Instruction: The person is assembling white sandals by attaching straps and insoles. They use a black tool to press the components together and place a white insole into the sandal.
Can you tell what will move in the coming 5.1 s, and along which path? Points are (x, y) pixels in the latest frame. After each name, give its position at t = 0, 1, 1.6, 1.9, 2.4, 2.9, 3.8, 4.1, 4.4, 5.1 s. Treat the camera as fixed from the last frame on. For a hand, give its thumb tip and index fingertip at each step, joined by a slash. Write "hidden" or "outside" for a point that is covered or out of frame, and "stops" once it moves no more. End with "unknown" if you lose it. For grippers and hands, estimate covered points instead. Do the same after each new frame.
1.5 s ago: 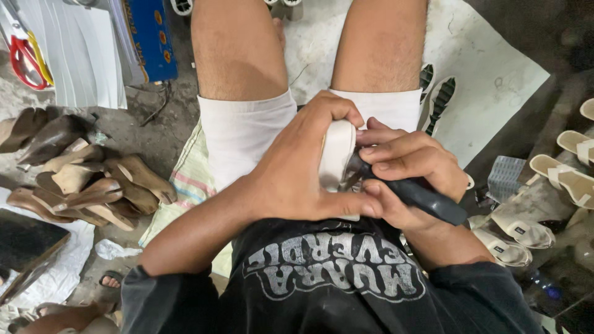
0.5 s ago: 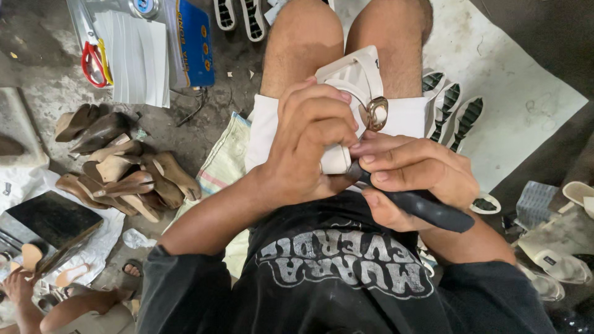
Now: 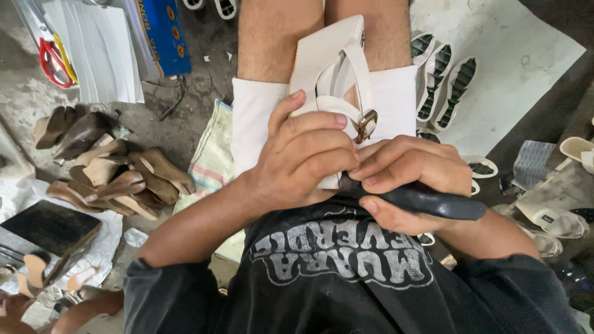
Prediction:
white wedge sandal with buckle strap: (330, 83) (337, 99) (335, 94) (338, 100) (344, 104) (345, 104) (350, 114) (331, 124) (334, 121) (335, 128)
black hammer: (413, 199) (397, 203) (415, 167) (409, 183) (399, 191) (397, 185) (421, 160) (405, 164) (407, 153) (428, 140)
left hand: (356, 175)/(352, 156) (352, 181)/(329, 146) (353, 190)/(304, 115) (357, 184)/(300, 103) (357, 184)/(303, 99) (361, 181)/(302, 103) (368, 77)/(365, 23) (351, 82)/(332, 40) (355, 80)/(331, 47) (358, 86)/(339, 50)
right hand: (363, 196)/(373, 182) (354, 189)/(365, 176) (369, 184)/(371, 168) (372, 177)/(384, 164) (354, 179)/(365, 169) (356, 171)/(366, 159) (376, 142)/(387, 134) (367, 153)/(378, 143) (365, 141)/(375, 133) (389, 145)/(391, 134)

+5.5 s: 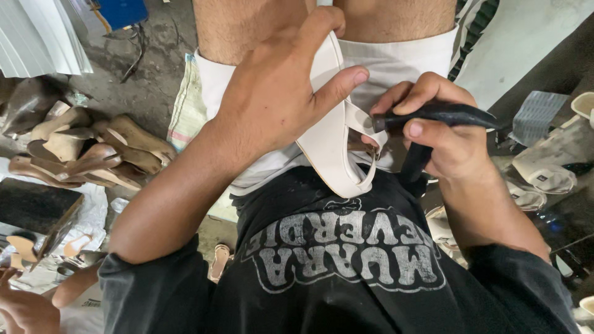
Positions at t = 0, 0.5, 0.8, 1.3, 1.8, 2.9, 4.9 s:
white wedge sandal with buckle strap: (331, 125) (283, 135) (237, 155) (507, 15) outside outside hidden
black hammer: (432, 125) (385, 165) (367, 147) (373, 157) stops
left hand: (361, 78)/(335, 25) (276, 75)/outside unknown
right hand: (411, 128)/(409, 117) (392, 180)/(385, 143) (375, 164)/(378, 140) (426, 152)/(423, 74) outside (380, 3)/(375, 4) (496, 92)/(494, 76)

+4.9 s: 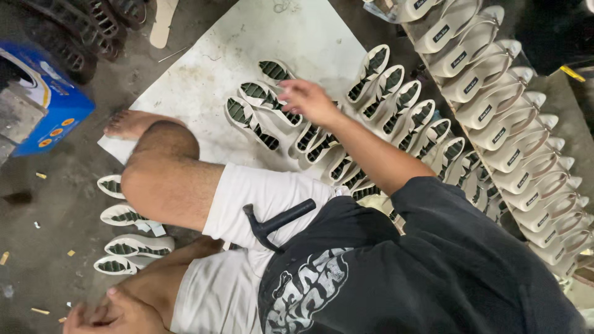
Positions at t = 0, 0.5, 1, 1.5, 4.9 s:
left hand: (117, 293)/(90, 313) (133, 269)/(110, 285) (133, 300)/(105, 317) (108, 309)/(109, 313) unknown
right hand: (286, 93)/(280, 85) (149, 218)/(158, 202) (138, 209)/(182, 192) (288, 52)/(295, 44) (201, 314)/(195, 295)

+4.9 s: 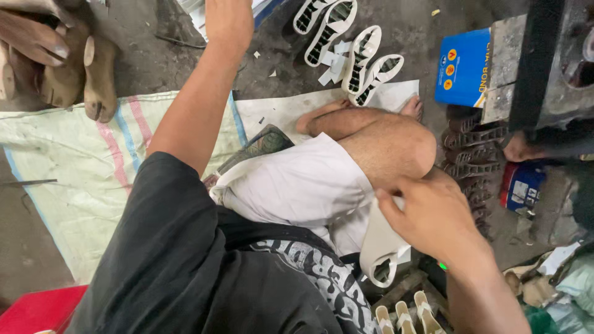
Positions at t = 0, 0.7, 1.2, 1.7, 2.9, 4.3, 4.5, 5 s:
white wedge sole with ribbed underside: (382, 243) (372, 235) stops
white insole strip: hidden hidden (252, 4) outside (569, 197) (556, 168) (567, 149) outside
right hand: (388, 200)/(400, 199) (374, 128)/(379, 112) (310, 38)/(312, 26) (289, 2)/outside (553, 215)/(587, 214) (536, 198)/(566, 194) (554, 185)/(571, 186) unknown

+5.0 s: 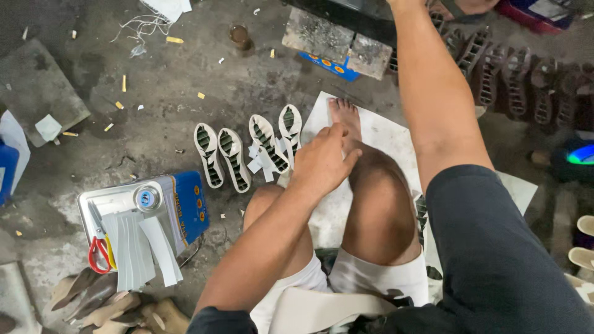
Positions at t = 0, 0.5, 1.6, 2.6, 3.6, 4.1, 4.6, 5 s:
white wedge sole with ribbed underside: (332, 311) (332, 311) (354, 244) (315, 299) (351, 240) (318, 245) (318, 244) (324, 239)
white insole strip: (374, 51) outside (478, 149) (569, 168) (398, 237) (336, 241) (331, 240) (331, 242)
left hand: (359, 155)/(341, 135) (379, 158)/(370, 137) (358, 201)/(350, 172) outside/(311, 291) (305, 216)/(319, 199) (271, 251)/(312, 210) (274, 244)/(313, 210) (305, 231)/(316, 209)

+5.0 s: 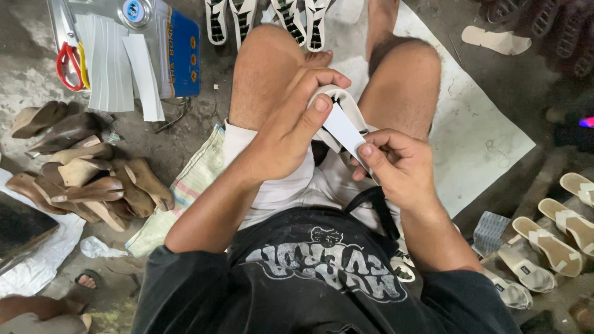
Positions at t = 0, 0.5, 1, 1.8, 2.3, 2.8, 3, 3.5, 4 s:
white wedge sole with ribbed underside: (342, 122) (344, 120) (351, 120) (360, 126) (359, 129) (356, 133) (356, 130) (350, 132) (349, 131)
white insole strip: (345, 132) (345, 127) (345, 120) (356, 125) (357, 128) (350, 138) (353, 135) (348, 139) (346, 139)
left hand: (326, 102)/(343, 85) (354, 116)/(344, 82) (368, 124)/(339, 74) (375, 139)/(321, 75) (378, 140)/(317, 76) (376, 152)/(338, 90) (383, 153)/(337, 88) (379, 154)/(357, 107) (369, 152)/(331, 93)
right hand: (366, 147)/(359, 146) (363, 148)/(361, 154) (365, 143)/(365, 154) (382, 157)/(388, 165) (383, 155)/(390, 164) (386, 164)/(395, 174) (389, 170)/(398, 177) (390, 170)/(403, 184) (389, 175)/(412, 163)

